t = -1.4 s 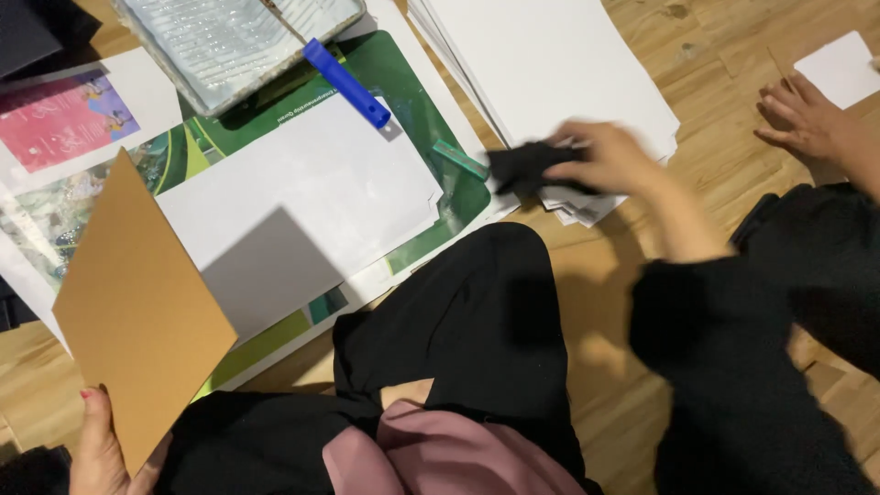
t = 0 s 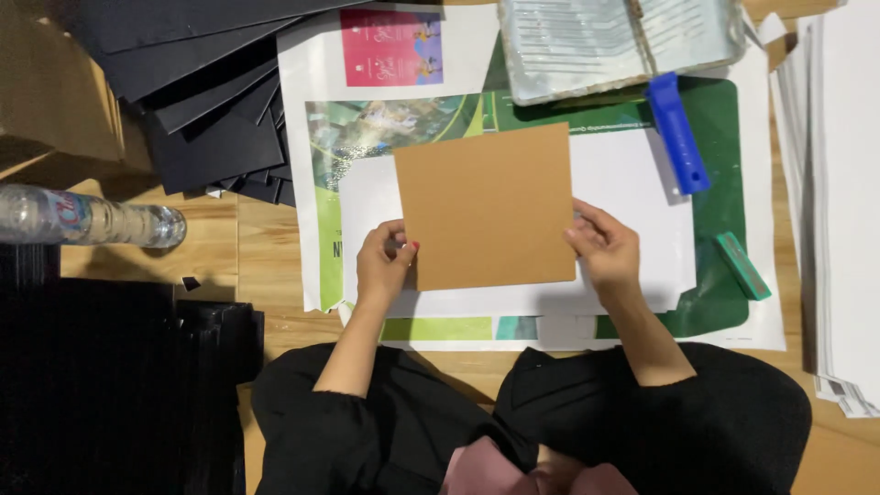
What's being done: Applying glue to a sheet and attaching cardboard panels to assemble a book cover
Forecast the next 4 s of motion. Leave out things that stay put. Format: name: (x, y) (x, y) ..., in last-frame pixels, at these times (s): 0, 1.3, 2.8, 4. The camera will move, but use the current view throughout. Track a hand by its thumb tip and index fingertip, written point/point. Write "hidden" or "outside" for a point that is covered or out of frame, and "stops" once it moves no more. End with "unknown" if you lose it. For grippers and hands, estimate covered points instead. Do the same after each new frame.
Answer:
large square brown cardboard panel: (485, 206) (500, 213) stops
left hand: (414, 245)/(406, 229) (428, 255)/(425, 239) stops
right hand: (565, 230)/(574, 204) (580, 236)/(586, 222) stops

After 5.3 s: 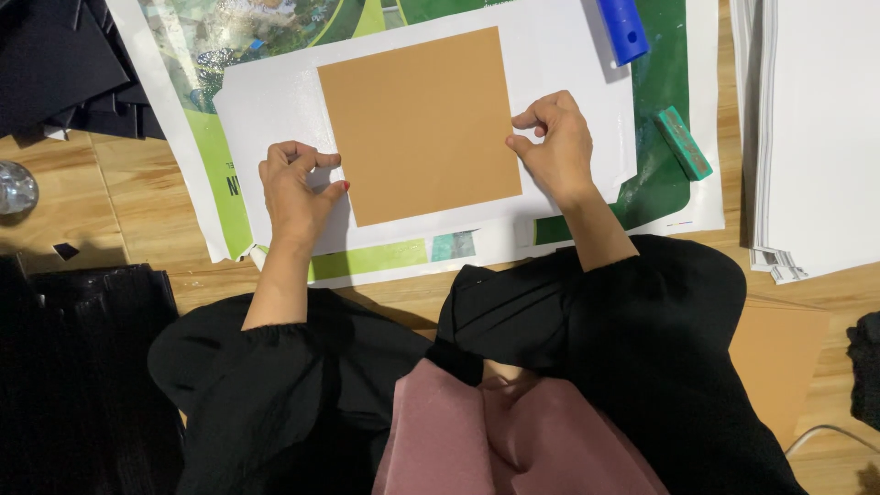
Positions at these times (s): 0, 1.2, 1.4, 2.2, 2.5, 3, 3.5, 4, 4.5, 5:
glue roller with blue handle: (623, 28) (623, 28) (623, 28) (623, 28) outside outside stops
left hand: (344, 185)/(337, 159) (344, 186)/(337, 161) (344, 188)/(336, 163) (366, 192)/(365, 122) (412, 193)/(370, 104) (400, 191)/(383, 82) (387, 174)/(387, 105) (385, 177)/(385, 105) (244, 191)/(256, 185) (296, 493)/(302, 377)
right hand: (511, 142)/(516, 129) (512, 142)/(518, 132) (512, 143)/(519, 132) (534, 147)/(509, 112) (652, 38)/outside (491, 150)/(481, 51) (414, 121)/(434, 53) (427, 129)/(454, 66) (428, 139)/(457, 70) outside/(166, 378)

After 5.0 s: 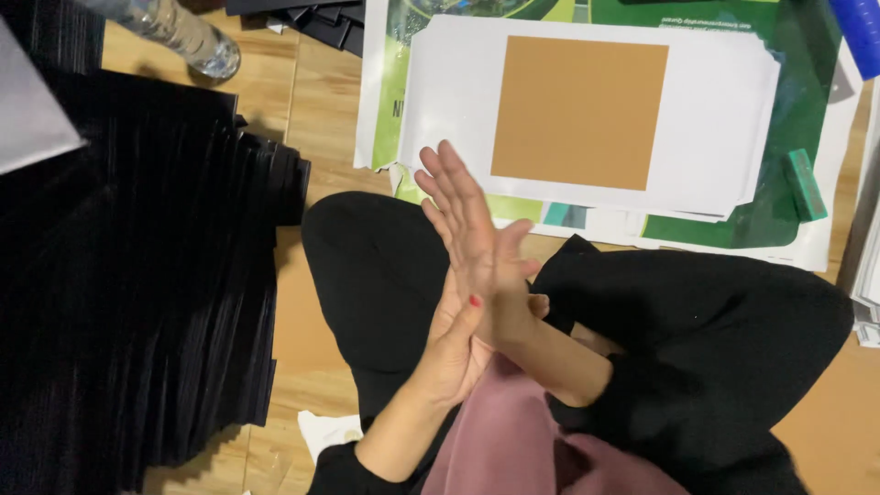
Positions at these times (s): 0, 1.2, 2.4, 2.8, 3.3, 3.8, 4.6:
right hand: (517, 229)/(440, 149) (553, 173)/(532, 153) (731, 135)/(736, 119) (733, 139)/(742, 119) stops

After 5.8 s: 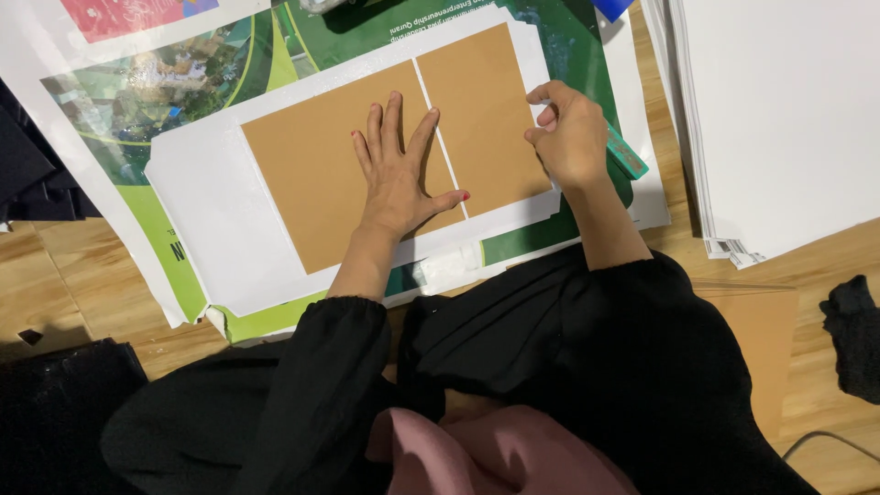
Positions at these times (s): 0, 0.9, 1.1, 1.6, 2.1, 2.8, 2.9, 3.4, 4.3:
narrow brown cardboard panel: hidden hidden hidden hidden hidden hidden hidden (98, 475) (234, 213)
left hand: (468, 196)/(437, 113) (468, 197)/(437, 113) (467, 197)/(435, 113) (466, 198)/(428, 112) (160, 286)/(103, 247) (226, 487)/(177, 468) (243, 493)/(170, 477) outside (213, 243)/(209, 233)
right hand: (536, 135)/(531, 105) (535, 136)/(530, 105) (534, 137)/(532, 104) (483, 165)/(470, 112) (491, 166)/(475, 114) (462, 167)/(460, 124) (464, 182)/(462, 146) (382, 212)/(365, 189) (301, 242)/(303, 220)

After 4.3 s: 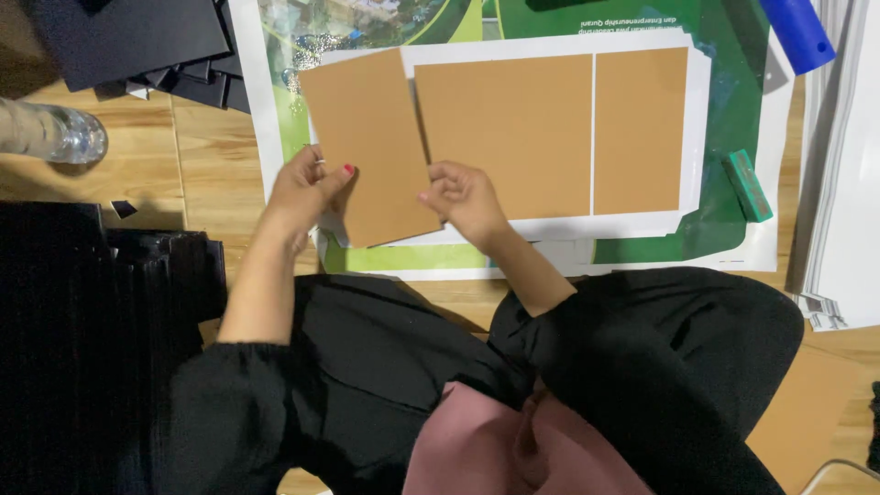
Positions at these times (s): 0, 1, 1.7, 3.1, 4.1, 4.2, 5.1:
left hand: (350, 169)/(343, 159) (348, 156)/(331, 144) (345, 160)/(326, 129) stops
right hand: (424, 193)/(429, 173) (428, 179)/(434, 122) stops

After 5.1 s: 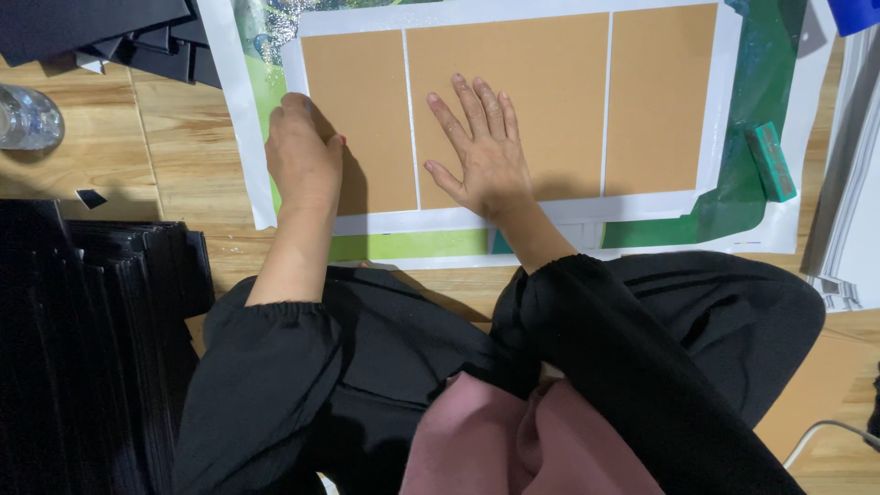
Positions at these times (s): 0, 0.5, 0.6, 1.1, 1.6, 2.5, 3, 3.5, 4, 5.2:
left hand: (334, 141)/(306, 108) (324, 135)/(338, 121) (324, 128)/(336, 119) (439, 172)/(443, 128) (524, 122)/(498, 61) (518, 99)/(490, 34) (510, 123)/(477, 63) (517, 142)/(481, 80) (516, 144)/(483, 82) (398, 94)/(381, 37)
right hand: (426, 162)/(431, 97) (428, 158)/(432, 96) (444, 148)/(446, 90) (654, 136)/(650, 123) (549, 99)/(586, 34) (521, 74)/(568, 5) (524, 110)/(576, 46) (639, 79)/(717, 28) (620, 103)/(689, 48) (401, 110)/(422, 39)

